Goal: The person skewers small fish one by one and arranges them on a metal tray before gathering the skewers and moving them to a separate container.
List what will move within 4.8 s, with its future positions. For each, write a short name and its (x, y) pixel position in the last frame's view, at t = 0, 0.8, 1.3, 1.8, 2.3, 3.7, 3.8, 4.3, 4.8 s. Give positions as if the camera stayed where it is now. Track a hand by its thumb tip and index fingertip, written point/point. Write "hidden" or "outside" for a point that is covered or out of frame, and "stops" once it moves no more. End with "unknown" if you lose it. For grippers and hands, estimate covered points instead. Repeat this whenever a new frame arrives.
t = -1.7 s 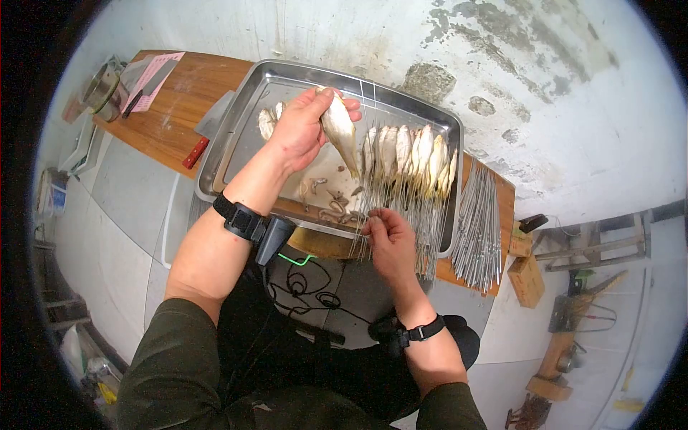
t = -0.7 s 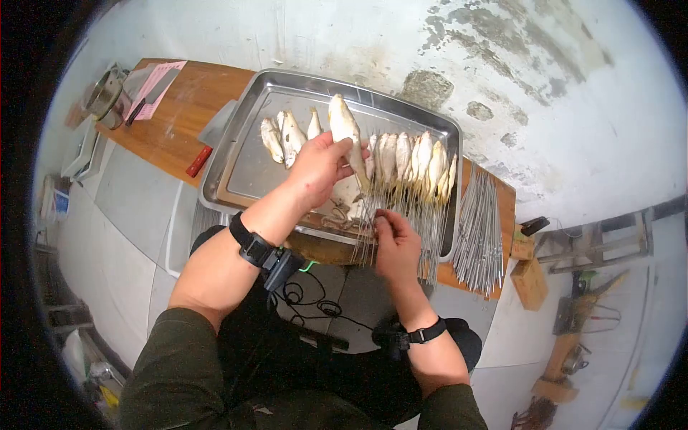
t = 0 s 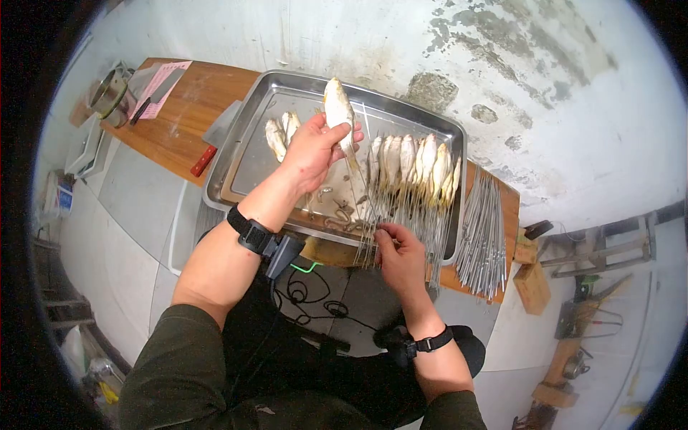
small yellowish fish: (340, 116) (326, 97) (327, 97) (327, 96) (327, 96) (336, 99) stops
pair of metal skewers: (363, 196) (355, 193) (357, 193) (357, 195) (356, 194) (360, 194) (360, 195) (358, 188) (354, 185)
left hand: (346, 124)/(351, 118) (334, 116)/(338, 99) (338, 117)/(341, 100) (338, 116)/(339, 98) (338, 115)/(340, 99) (348, 121)/(349, 105) (349, 122)/(351, 107) stops
right hand: (380, 234)/(380, 229) (391, 249)/(390, 241) (393, 250)/(391, 242) (392, 251)/(389, 244) (392, 251)/(390, 244) (386, 256)/(384, 251) (383, 256)/(381, 251) (373, 249)/(374, 243) (368, 246)/(365, 242)

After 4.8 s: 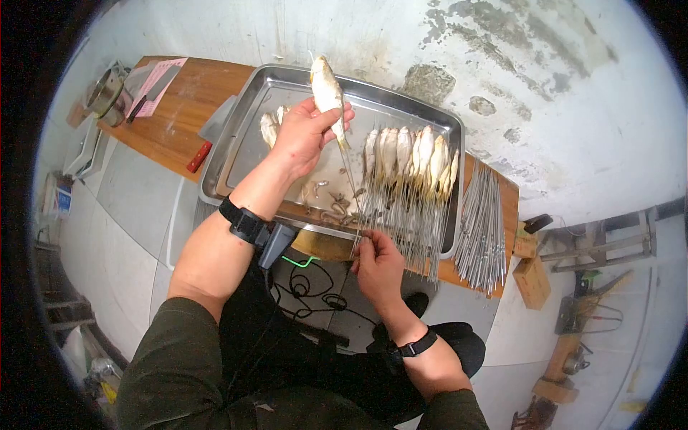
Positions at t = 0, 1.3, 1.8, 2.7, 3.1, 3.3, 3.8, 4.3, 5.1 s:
small yellowish fish: (327, 95) hidden (329, 103) (330, 112) (327, 110) (327, 110) (326, 110) (322, 108) (335, 115)
pair of metal skewers: (349, 177) (353, 174) (356, 176) (361, 183) (360, 183) (361, 182) (361, 183) (357, 181) (361, 184)
right hand: (364, 240)/(361, 236) (373, 224)/(372, 219) (374, 219)/(372, 214) (372, 215)/(371, 209) (375, 216)/(373, 212) (375, 217)/(375, 212) (375, 216)/(374, 213) (374, 221)/(374, 217) (372, 215)/(369, 211)

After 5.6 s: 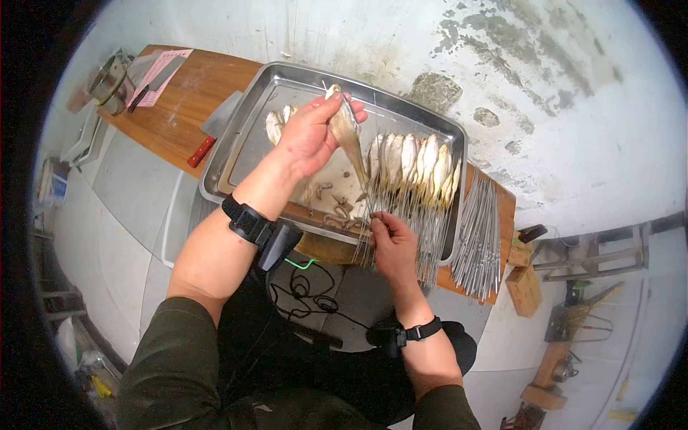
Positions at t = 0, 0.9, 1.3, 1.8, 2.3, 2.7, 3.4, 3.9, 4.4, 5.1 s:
small yellowish fish: (344, 126) (341, 120) (347, 128) (342, 130) (346, 139) (348, 140) (447, 160) (454, 175) stops
pair of metal skewers: (365, 192) (365, 188) (362, 190) (357, 196) (360, 206) (362, 206) (445, 209) (449, 219) hidden hidden
left hand: (335, 93)/(350, 98) (330, 86)/(345, 91) (340, 92)/(355, 98) (335, 96)/(348, 101) (342, 104)/(353, 109) (345, 106)/(355, 111) (344, 113)/(348, 119) (335, 112)/(340, 117) (303, 105)/(306, 108) (282, 111)/(283, 114)
right hand: (374, 220)/(373, 217) (374, 219)/(372, 215) (368, 212)/(363, 208) (391, 210)/(388, 204) (361, 223)/(361, 220) (364, 220)/(361, 222) (440, 213)/(432, 218) (451, 221)/(444, 225) (457, 252)/(457, 254) (432, 253)/(434, 252)

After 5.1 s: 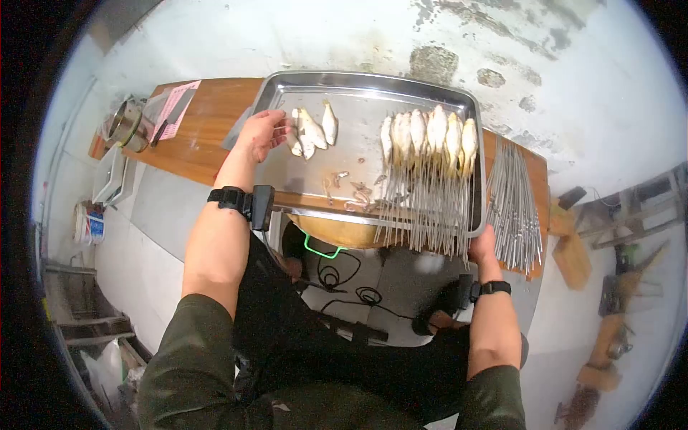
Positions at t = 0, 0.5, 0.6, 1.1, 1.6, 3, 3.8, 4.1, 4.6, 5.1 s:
small white-bellied fish: (313, 130) (314, 131) (315, 132) (318, 134) (326, 127) (324, 93) stops
pair of metal skewers: hidden hidden (544, 212) (522, 199) (420, 175) (372, 181) stops
left hand: (283, 112)/(285, 114) (305, 120)/(310, 115) (308, 124)/(315, 118) (303, 129)/(306, 123) (324, 124)/(326, 125) (324, 98)/(328, 94) (327, 100)/(327, 91) stops
right hand: (465, 229)/(467, 227) (515, 220)/(511, 224) (531, 218)/(527, 224) (517, 216)/(514, 219) (425, 228)/(421, 224) (388, 231)/(390, 225) (391, 231)/(390, 228) stops

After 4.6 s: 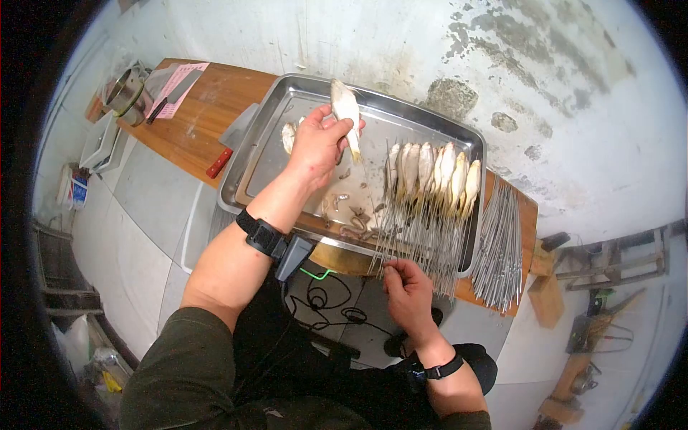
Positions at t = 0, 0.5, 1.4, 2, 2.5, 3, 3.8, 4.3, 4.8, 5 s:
pair of metal skewers: (377, 213) (380, 214) (384, 212) (380, 214) (375, 209) (376, 206) (381, 203) stops
left hand: (350, 122)/(345, 110) (351, 123)/(346, 110) (356, 124)/(349, 109) (360, 123)/(355, 110) (358, 122)/(356, 112) (357, 122)/(362, 116) (354, 122)/(360, 118) (345, 113)/(352, 110) stops
right hand: (387, 271)/(386, 267) (390, 272)/(389, 268) (399, 274)/(398, 270) (390, 272)/(390, 266) (384, 264)/(385, 258) (382, 258)/(383, 253) (385, 253)/(386, 247) stops

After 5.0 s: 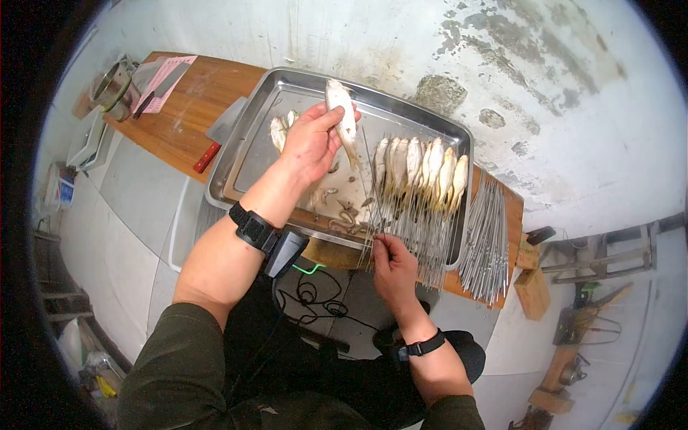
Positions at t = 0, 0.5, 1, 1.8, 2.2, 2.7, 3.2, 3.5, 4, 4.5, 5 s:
small white-bellied fish: (342, 114) (340, 117) (345, 122) (346, 121) (350, 124) (345, 130) (343, 127) stops
left hand: (339, 108)/(347, 105) (335, 105)/(345, 101) (339, 104)/(351, 106) (338, 102)/(354, 103) (341, 105)/(357, 105) (336, 99)/(350, 100) (333, 100)/(347, 100) (335, 100)/(349, 102) (334, 99)/(348, 101) stops

